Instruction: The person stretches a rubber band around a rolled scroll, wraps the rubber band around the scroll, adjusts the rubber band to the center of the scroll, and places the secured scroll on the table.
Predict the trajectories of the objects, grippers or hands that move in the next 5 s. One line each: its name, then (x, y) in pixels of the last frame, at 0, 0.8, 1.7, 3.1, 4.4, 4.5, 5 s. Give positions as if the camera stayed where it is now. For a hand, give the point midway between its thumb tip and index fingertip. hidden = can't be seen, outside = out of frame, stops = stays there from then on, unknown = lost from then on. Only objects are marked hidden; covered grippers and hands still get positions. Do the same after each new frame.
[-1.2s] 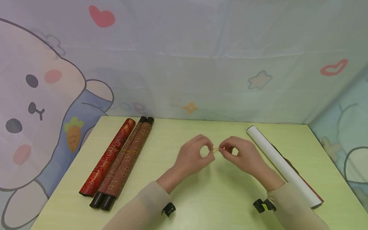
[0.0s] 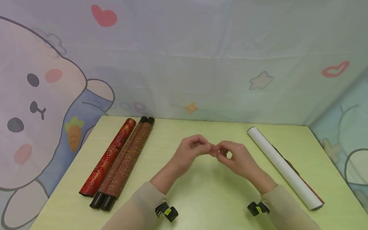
yellow rubber band: (212, 149) (206, 143) (201, 143) (193, 146) stops
left hand: (208, 146) (208, 139) (204, 141) (197, 143) (198, 147) stops
right hand: (212, 150) (217, 151) (217, 156) (259, 148) (269, 157) stops

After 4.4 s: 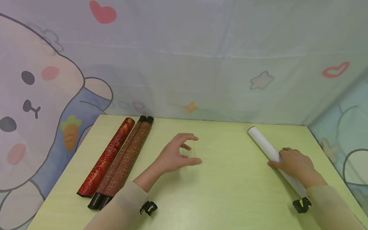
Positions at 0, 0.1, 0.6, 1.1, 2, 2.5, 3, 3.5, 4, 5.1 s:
white rolled scroll: (283, 167) (284, 167) (281, 164) (279, 161) (275, 163) (266, 164) (260, 164) (258, 165) (254, 165) (246, 165)
right hand: (269, 157) (269, 157) (268, 157) (266, 158) (256, 156) (250, 156) (242, 157) (241, 161) (238, 164) (233, 166)

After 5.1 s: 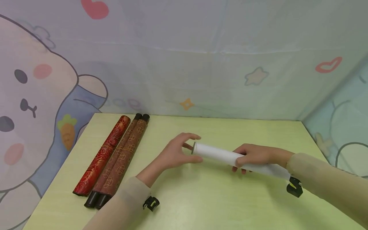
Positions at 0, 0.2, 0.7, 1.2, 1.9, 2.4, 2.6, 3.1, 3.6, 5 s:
white rolled scroll: (242, 160) (241, 161) (240, 161) (238, 159) (234, 154) (232, 150) (232, 150) (231, 147) (226, 147) (230, 152)
yellow rubber band: (197, 148) (197, 149) (198, 150) (196, 146) (201, 143) (205, 139) (207, 139) (207, 132) (205, 129) (197, 136)
left hand: (199, 147) (200, 148) (201, 149) (200, 147) (203, 151) (208, 151) (207, 150) (194, 134) (189, 130) (188, 128)
right hand: (230, 162) (229, 162) (227, 162) (225, 159) (222, 154) (219, 149) (219, 150) (217, 146) (214, 146) (218, 152)

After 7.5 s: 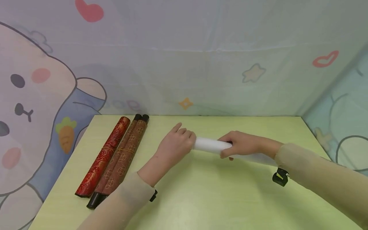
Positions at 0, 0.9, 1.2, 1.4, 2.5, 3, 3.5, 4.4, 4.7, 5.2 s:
white rolled scroll: (226, 148) (221, 148) (218, 147) (218, 146) (214, 152) (213, 151) (213, 149) (212, 147) (206, 147) (206, 146)
left hand: (189, 138) (192, 138) (188, 137) (187, 137) (188, 148) (191, 148) (192, 147) (187, 145) (191, 147) (188, 148)
right hand: (216, 153) (210, 152) (217, 154) (222, 156) (221, 161) (220, 161) (220, 159) (218, 157) (214, 156) (212, 155)

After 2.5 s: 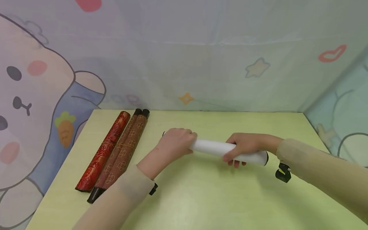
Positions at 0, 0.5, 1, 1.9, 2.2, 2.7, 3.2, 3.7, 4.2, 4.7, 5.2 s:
white rolled scroll: (215, 148) (214, 147) (214, 146) (213, 144) (207, 143) (207, 143) (207, 143) (207, 144) (204, 143) (204, 142) (209, 138)
left hand: (189, 145) (192, 144) (193, 143) (188, 141) (192, 144) (189, 145) (185, 143) (191, 145) (194, 145) (191, 142) (190, 132)
right hand: (222, 158) (221, 157) (221, 156) (219, 153) (216, 153) (214, 152) (215, 152) (215, 151) (211, 151) (211, 150) (215, 148)

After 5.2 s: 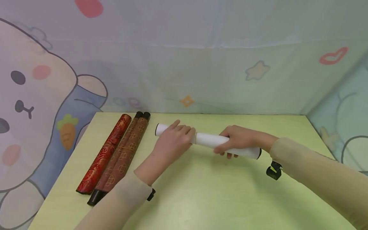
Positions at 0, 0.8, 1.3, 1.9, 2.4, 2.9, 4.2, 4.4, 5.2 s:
left hand: (189, 135) (195, 128) (196, 127) (196, 129) (192, 127) (199, 129) (201, 132) (201, 134) (188, 134)
right hand: (214, 151) (213, 150) (211, 149) (211, 152) (211, 151) (209, 150) (209, 152) stops

